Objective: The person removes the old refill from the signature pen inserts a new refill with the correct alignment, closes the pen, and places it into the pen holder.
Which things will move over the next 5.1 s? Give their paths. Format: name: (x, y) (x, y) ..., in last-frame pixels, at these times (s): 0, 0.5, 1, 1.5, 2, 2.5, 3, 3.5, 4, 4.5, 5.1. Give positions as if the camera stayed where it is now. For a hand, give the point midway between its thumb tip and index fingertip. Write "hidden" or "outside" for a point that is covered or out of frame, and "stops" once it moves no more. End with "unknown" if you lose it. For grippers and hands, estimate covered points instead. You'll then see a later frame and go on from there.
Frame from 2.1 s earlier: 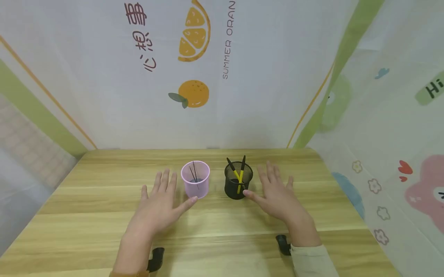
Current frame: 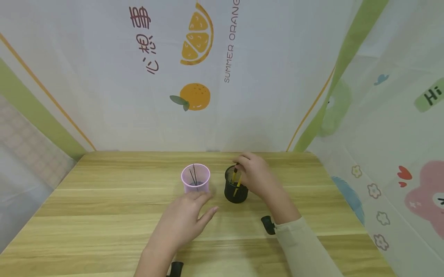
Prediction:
yellow pen barrel: (234, 178) (231, 175) (218, 197) (215, 200) (217, 212) (215, 216) (208, 219) (212, 217) (214, 219) stops
black pen grip section: hidden (244, 170) (239, 190) (238, 200) (236, 212) (233, 216) (228, 220) (230, 219) (235, 220) (233, 221) (238, 221)
left hand: (211, 203) (212, 192) (217, 201) (211, 203) (211, 215) (208, 220) (201, 226) (206, 221) (208, 223) stops
right hand: (231, 165) (244, 170) (242, 189) (237, 202) (235, 217) (232, 221) (227, 225) (230, 221) stops

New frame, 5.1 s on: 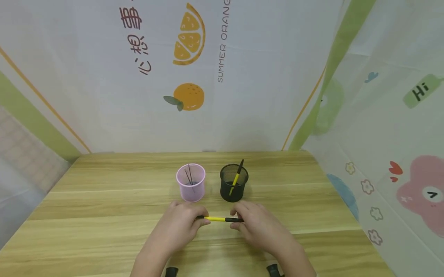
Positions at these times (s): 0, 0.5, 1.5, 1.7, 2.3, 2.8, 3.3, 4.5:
left hand: (205, 223) (212, 220) (216, 219) (216, 221) (214, 222) (217, 221) (217, 220) (211, 216)

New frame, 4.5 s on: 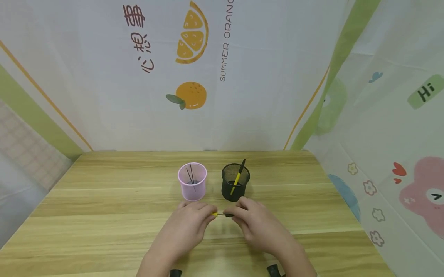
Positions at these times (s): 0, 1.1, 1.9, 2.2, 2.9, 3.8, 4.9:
yellow pen barrel: (214, 214) (198, 213) (172, 213) (166, 218) (164, 223) (151, 227) (151, 227)
thin black pen refill: (221, 215) (222, 212) (227, 212) (226, 213) (226, 216) (224, 217) (224, 223)
left hand: (212, 216) (201, 215) (174, 216) (166, 221) (165, 226) (197, 219) (217, 224)

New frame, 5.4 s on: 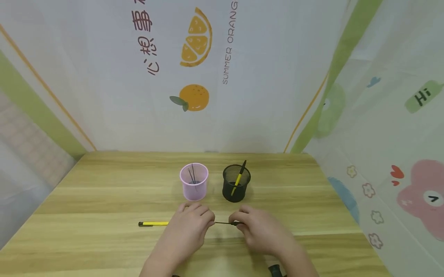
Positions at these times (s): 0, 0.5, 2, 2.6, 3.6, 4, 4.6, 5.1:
thin black pen refill: (222, 223) (214, 210) (221, 208) stops
left hand: (208, 223) (202, 211) (206, 208) (207, 208) (212, 214) (202, 221) (161, 219) (159, 225)
right hand: (230, 226) (235, 221) (235, 226) (234, 227) (235, 222) stops

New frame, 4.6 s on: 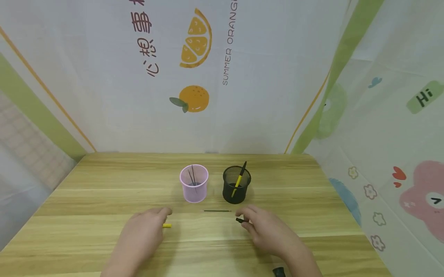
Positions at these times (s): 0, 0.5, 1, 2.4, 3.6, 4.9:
black pen grip section: (241, 220) (240, 222) (240, 223) (239, 226) (241, 224) (242, 210)
thin black pen refill: (194, 175) (194, 175) (194, 175) (194, 176) (202, 153) (225, 200)
left hand: (161, 221) (159, 227) (162, 223) (188, 167) (198, 140) (217, 200)

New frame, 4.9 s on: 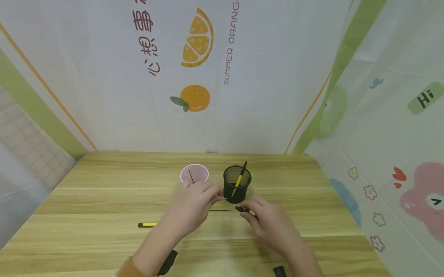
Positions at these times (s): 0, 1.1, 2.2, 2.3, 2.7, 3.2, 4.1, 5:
yellow pen barrel: (149, 225) (149, 225) (149, 225) (149, 225) (149, 225) (160, 224) (169, 224) (187, 213)
black pen grip section: (242, 209) (235, 218) (232, 224) (233, 223) (239, 218) (246, 212) (247, 213) (244, 216)
thin black pen refill: (225, 200) (226, 219) (223, 225) (222, 223) (227, 217) (235, 209) (235, 211) (231, 215)
left hand: (218, 199) (221, 218) (227, 220) (226, 219) (218, 209) (173, 216) (165, 228) (187, 214)
right hand: (237, 213) (231, 221) (228, 226) (229, 226) (235, 221) (242, 215) (243, 217) (241, 219)

